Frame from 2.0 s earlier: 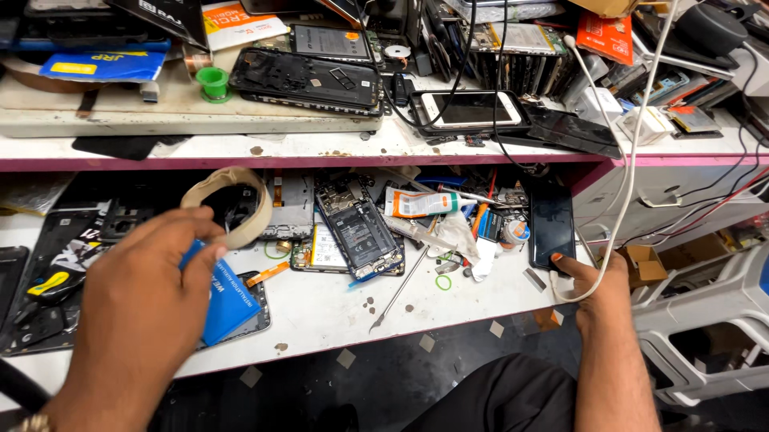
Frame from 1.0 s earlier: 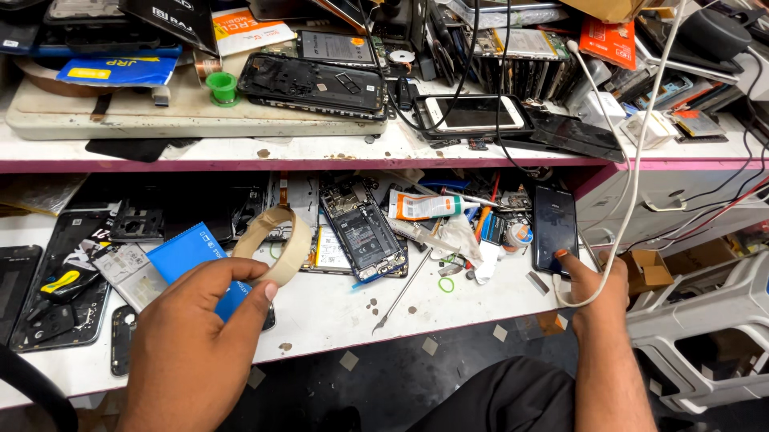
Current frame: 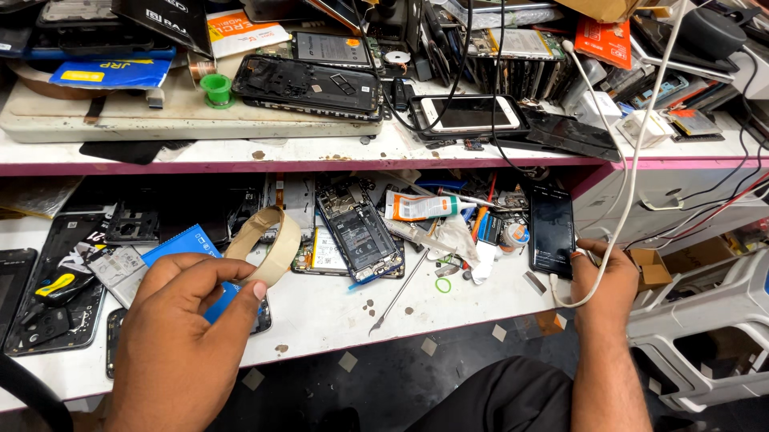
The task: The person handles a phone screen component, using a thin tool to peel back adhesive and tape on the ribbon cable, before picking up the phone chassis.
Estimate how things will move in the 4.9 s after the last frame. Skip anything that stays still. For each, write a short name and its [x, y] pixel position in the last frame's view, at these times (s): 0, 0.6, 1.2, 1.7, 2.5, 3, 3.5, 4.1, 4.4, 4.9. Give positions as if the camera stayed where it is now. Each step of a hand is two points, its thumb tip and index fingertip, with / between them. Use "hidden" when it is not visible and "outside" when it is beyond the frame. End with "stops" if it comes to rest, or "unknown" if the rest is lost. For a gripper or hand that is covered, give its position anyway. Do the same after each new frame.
beige masking tape roll: [263, 250] [263, 253] [297, 260] [326, 258] [293, 251] [298, 263] [289, 260] stops
thin metal pry tool: [398, 292] [398, 292] [398, 292] [398, 292] [398, 292] [393, 310] [390, 244] [367, 273] [363, 274] [356, 278]
left hand: [262, 286]/[250, 274] [262, 287]/[251, 273] [284, 299]/[280, 282] [302, 316]/[303, 297] [315, 313]/[313, 288] [311, 305]/[304, 291] [309, 302]/[300, 288] [314, 309]/[306, 294] stops
right hand: [577, 253]/[578, 243] [577, 257]/[570, 246] [655, 233]/[676, 220] [371, 289]/[381, 254] [407, 258]/[414, 246] [401, 311]/[391, 298] [393, 278]/[389, 266] [379, 277]/[372, 271] [377, 278]/[367, 275] [370, 284]/[359, 279]

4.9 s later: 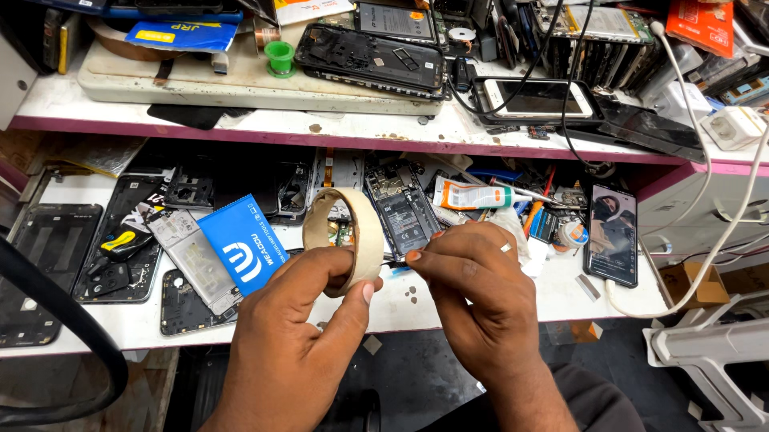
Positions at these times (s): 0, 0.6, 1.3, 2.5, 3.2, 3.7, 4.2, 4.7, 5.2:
beige masking tape roll: [344, 240] [346, 244] [333, 242] [317, 237] [352, 254] [337, 258] [330, 260] [350, 262] [367, 261]
thin metal pry tool: [407, 262] [400, 267] [387, 259] [397, 258] [417, 295] [393, 307] [384, 312] [411, 279] [435, 252]
left hand: [366, 293]/[359, 270] [365, 294]/[361, 268] [360, 301]/[362, 261] [354, 282]/[338, 247] [375, 296]/[356, 257] [363, 291]/[351, 294] [353, 277]/[346, 289] [368, 294]/[364, 270] [368, 281]/[363, 259]
right hand: [423, 269]/[415, 262] [425, 271]/[412, 264] [418, 279]/[395, 272] [415, 273]/[412, 255] [394, 285]/[397, 273] [372, 300]/[379, 287] [373, 308]/[375, 287] [397, 280]/[400, 271] [436, 253]/[426, 248]

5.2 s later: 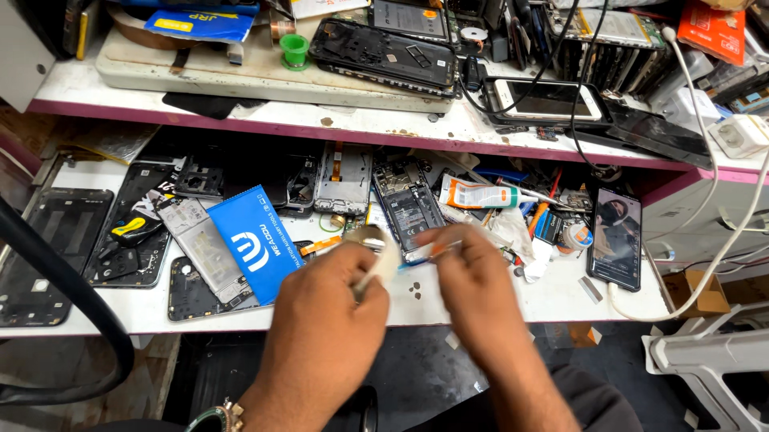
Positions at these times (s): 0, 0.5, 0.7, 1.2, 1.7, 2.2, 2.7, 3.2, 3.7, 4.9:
beige masking tape roll: [373, 257] [248, 175] [246, 169] [242, 175] stops
thin metal pry tool: [442, 247] [541, 285] [525, 282] [486, 276] [486, 276] [486, 276] [486, 276] [486, 276] [486, 276] hidden
phone screen with ribbon cable: hidden hidden hidden hidden [462, 415] [389, 310] [385, 316] [388, 317] [390, 313] [403, 302]
small piece of masking tape: hidden [528, 226] [546, 175] [560, 166] [584, 167] [591, 186] [604, 212] [595, 206] [497, 179] [434, 190]
left hand: [373, 277]/[368, 255] [257, 211]/[259, 199] [253, 196]/[245, 167] [443, 405]/[430, 381] [430, 401]/[426, 372] [370, 281]/[393, 257] [370, 280]/[392, 260] [379, 282]/[400, 266] [389, 287]/[400, 270] [420, 312]/[397, 271]
right hand: [440, 251]/[430, 246] [531, 231]/[528, 213] [527, 233]/[549, 182] [536, 222]/[562, 174] [562, 214]/[585, 176] [556, 221]/[590, 195] [584, 229]/[607, 218] [585, 225]/[605, 213] [496, 222]/[510, 188] [425, 260]/[446, 199]

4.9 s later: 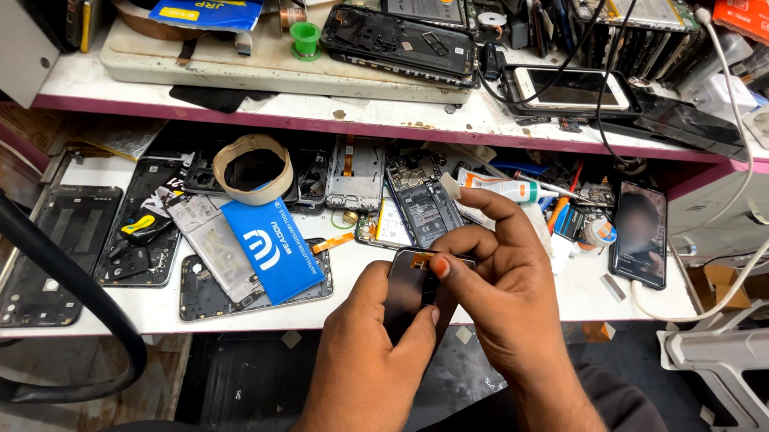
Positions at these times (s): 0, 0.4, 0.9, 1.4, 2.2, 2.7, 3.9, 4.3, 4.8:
phone screen with ribbon cable: [417, 302] [419, 308] [422, 317] [421, 316] [405, 287] [400, 282] stops
small piece of masking tape: [451, 185] [460, 180] [463, 168] [458, 167] [420, 279] [408, 275] [410, 279] [416, 274] [410, 274]
left hand: [435, 312]/[411, 269] [427, 304]/[413, 271] [413, 281]/[413, 285] [409, 279]/[404, 282] [402, 273]/[394, 275] stops
right hand: [441, 259]/[463, 195] [435, 266]/[468, 188] [430, 271]/[471, 183] [428, 274]/[467, 183] [436, 284]/[434, 270] [415, 281]/[422, 268] [418, 291]/[423, 271] [425, 281]/[428, 264] [418, 282]/[424, 266]

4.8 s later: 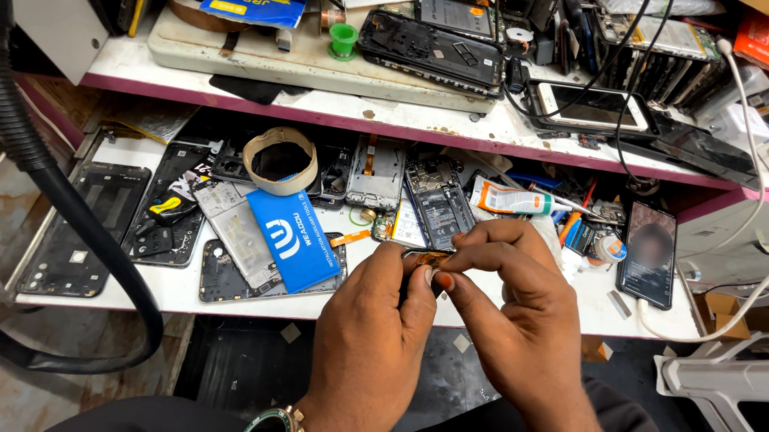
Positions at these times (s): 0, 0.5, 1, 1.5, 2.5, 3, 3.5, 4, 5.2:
phone screen with ribbon cable: [423, 278] [428, 274] [438, 277] [443, 289] [449, 296] [443, 304] [435, 312] [435, 319] [447, 332]
small piece of masking tape: [434, 274] hidden hidden hidden [441, 271] [435, 270] [429, 269] [433, 264] [458, 259]
left hand: [427, 276]/[412, 274] [431, 279]/[415, 278] [438, 282]/[419, 280] [434, 285]/[427, 285] [436, 282]/[423, 297] [429, 272]/[424, 286] [416, 266]/[411, 287] [422, 265]/[419, 278] [430, 281]/[423, 284]
right hand: [442, 282]/[449, 267] [442, 281]/[449, 265] [452, 270]/[472, 253] [456, 270]/[481, 241] [452, 274]/[475, 239] [448, 275]/[470, 242] [439, 278]/[468, 226] [441, 275]/[471, 214] [481, 270]/[489, 219]

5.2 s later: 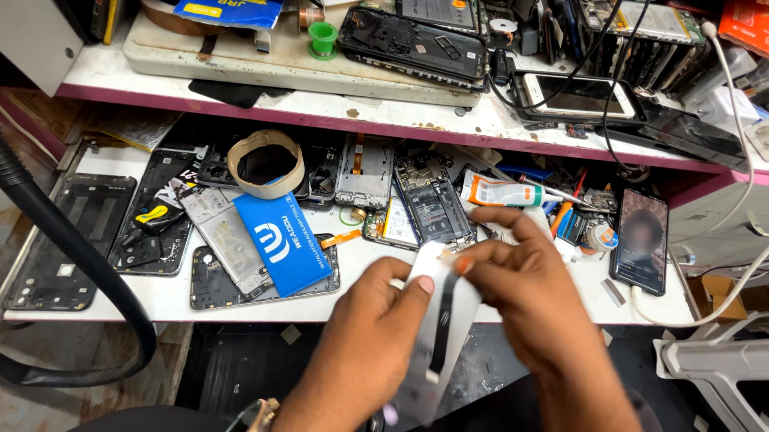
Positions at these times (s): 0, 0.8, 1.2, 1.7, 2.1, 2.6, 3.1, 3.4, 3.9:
phone screen with ribbon cable: [437, 330] [513, 187] [500, 190] stops
blue phone chassis with exposed battery: [431, 202] [431, 202] [431, 202] [431, 202] [436, 205] [384, 255] [402, 279] [421, 215] [333, 205]
small piece of masking tape: [446, 257] [539, 201] [535, 204] [535, 204] [535, 204] hidden hidden hidden hidden
left hand: [419, 279]/[413, 282] [400, 252]/[377, 236] [401, 256]/[378, 238] [398, 263]/[378, 239] [392, 257]/[374, 239] [353, 235]/[386, 227] [385, 233]/[410, 246] [410, 209]/[430, 211] [345, 192]/[385, 196]
right hand: [471, 266]/[478, 214] [546, 220]/[550, 198] [545, 220]/[566, 197] [418, 263]/[470, 203] [431, 250]/[485, 203] [383, 338]/[440, 266] [496, 331]/[494, 328] [498, 390]/[506, 351] [606, 238]/[637, 211]

